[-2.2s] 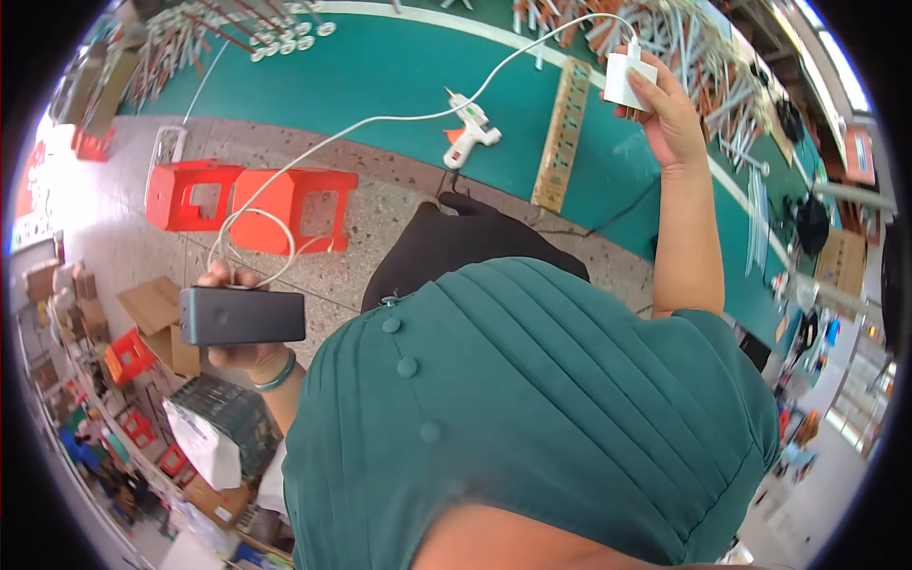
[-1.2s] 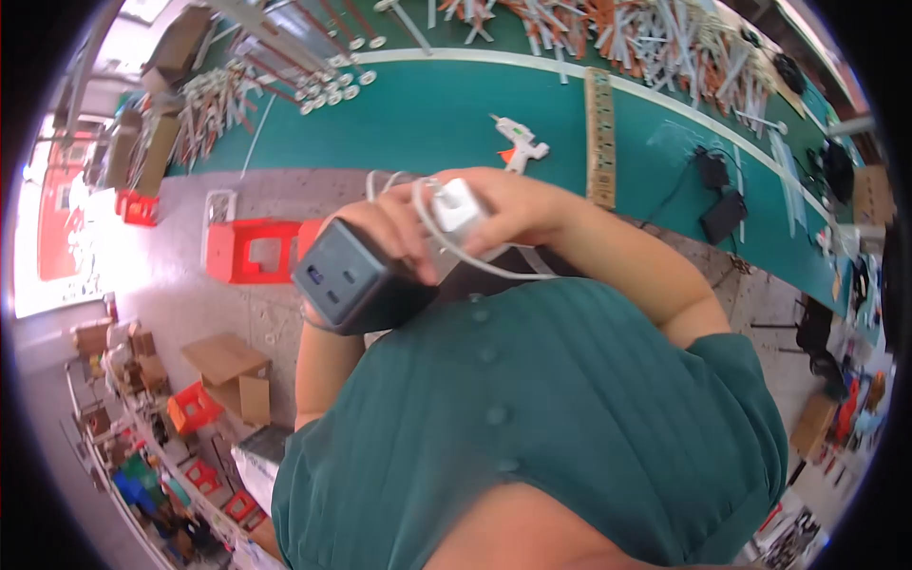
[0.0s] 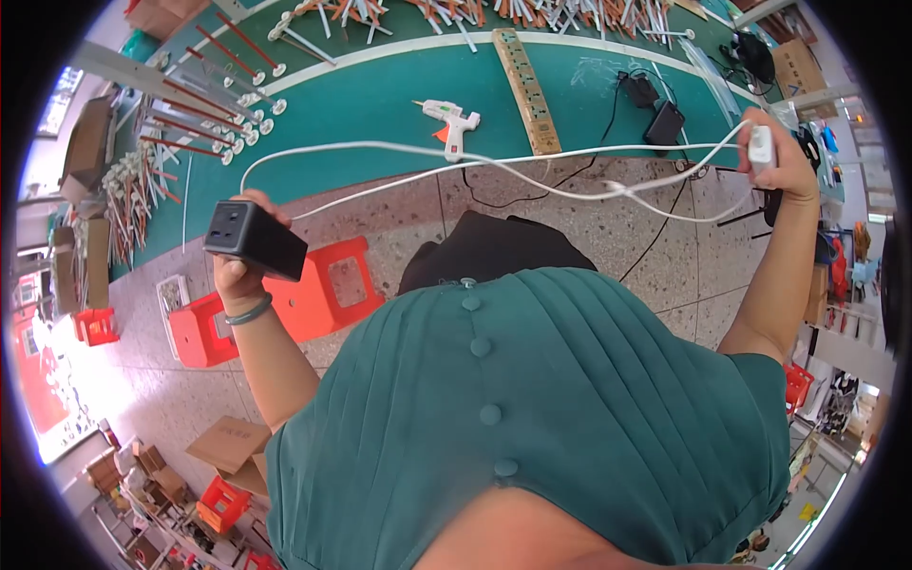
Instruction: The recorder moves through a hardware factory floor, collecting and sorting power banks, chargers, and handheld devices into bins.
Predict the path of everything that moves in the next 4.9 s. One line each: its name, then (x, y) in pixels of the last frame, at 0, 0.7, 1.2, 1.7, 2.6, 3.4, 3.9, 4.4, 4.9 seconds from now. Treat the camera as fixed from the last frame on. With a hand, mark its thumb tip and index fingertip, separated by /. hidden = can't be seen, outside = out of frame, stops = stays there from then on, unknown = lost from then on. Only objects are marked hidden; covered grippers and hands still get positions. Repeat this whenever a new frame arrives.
dark gray power bank: (256, 239) (257, 76) (286, 117) (300, 135) (287, 108) (248, 68) (98, 118) (40, 269) (76, 469)
white charger with cable: (761, 145) outside (531, 32) (534, 47) (482, 32) (256, 18) hidden hidden hidden
black power bank with wired black device: (664, 125) (664, 125) (664, 125) (664, 125) (664, 125) (664, 125) (665, 126) (662, 97) (640, 88)
left hand: (241, 268)/(258, 205) (240, 57)/(243, 56) (274, 100)/(282, 98) (288, 117)/(298, 117) (265, 101)/(282, 84) (217, 78)/(231, 34) unknown
right hand: (760, 179)/(743, 135) outside (523, 27)/(530, 17) (534, 51)/(540, 39) (491, 35)/(494, 21) (510, 62)/(518, 41) (643, 123)/(674, 145) (646, 100)/(660, 95) (631, 91)/(638, 89)

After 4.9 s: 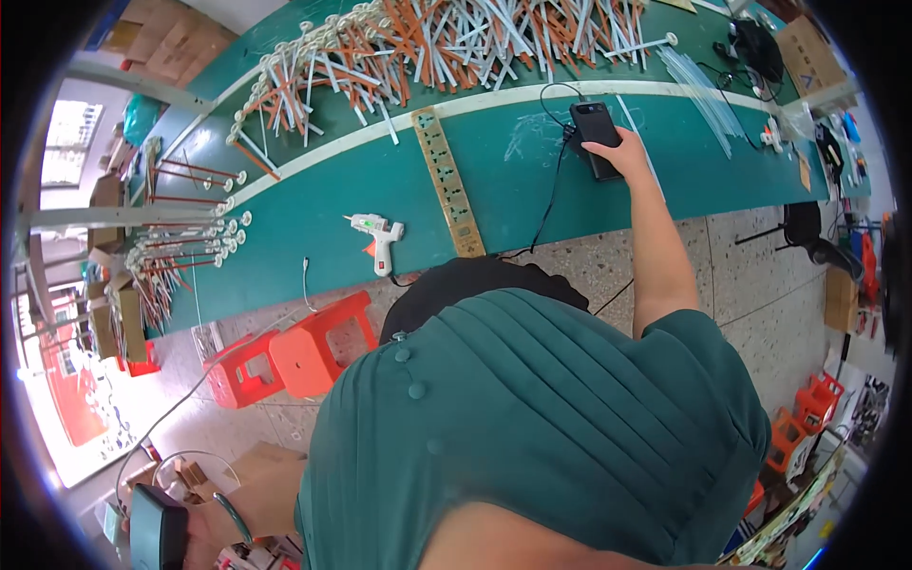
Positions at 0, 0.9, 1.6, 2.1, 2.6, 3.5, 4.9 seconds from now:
dark gray power bank: (157, 530) outside outside outside outside outside outside
white charger with cable: (111, 523) (140, 566) outside outside outside outside outside
black power bank with wired black device: (597, 140) (579, 163) (605, 209) (361, 513) (353, 555) outside outside
left hand: (146, 543)/(111, 504) outside outside outside outside outside outside
right hand: (586, 147)/(602, 135) (580, 169)/(599, 121) (607, 218)/(539, 145) (360, 515)/(337, 483) (340, 544)/(352, 544) outside outside

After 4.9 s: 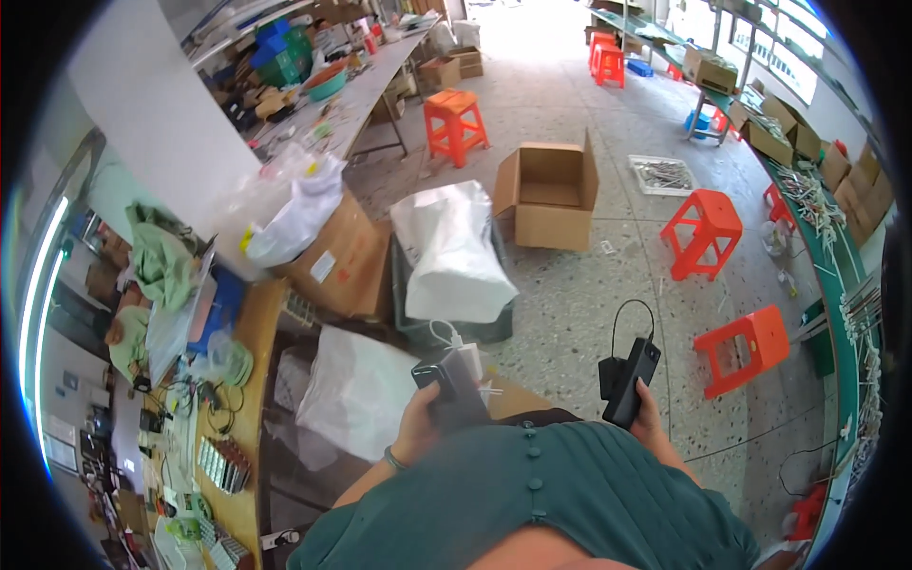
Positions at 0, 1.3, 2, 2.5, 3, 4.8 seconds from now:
dark gray power bank: (452, 392) (778, 264) (777, 145) (767, 124) (791, 119) (819, 164)
white charger with cable: (465, 361) (792, 270) (786, 144) (772, 117) (793, 114) (823, 172)
black power bank with wired black device: (631, 382) (752, 441) (836, 329) (840, 269) (842, 281) (849, 215)
left hand: (433, 382)/(463, 368) (783, 248)/(783, 268) (775, 128)/(779, 137) (763, 110)/(765, 116) (788, 108)/(789, 110) (819, 154)/(820, 166)
right hand: (640, 381)/(623, 373) (777, 424)/(772, 417) (849, 298)/(846, 299) (846, 253)/(844, 254) (848, 262)/(847, 266) (827, 181)/(822, 180)

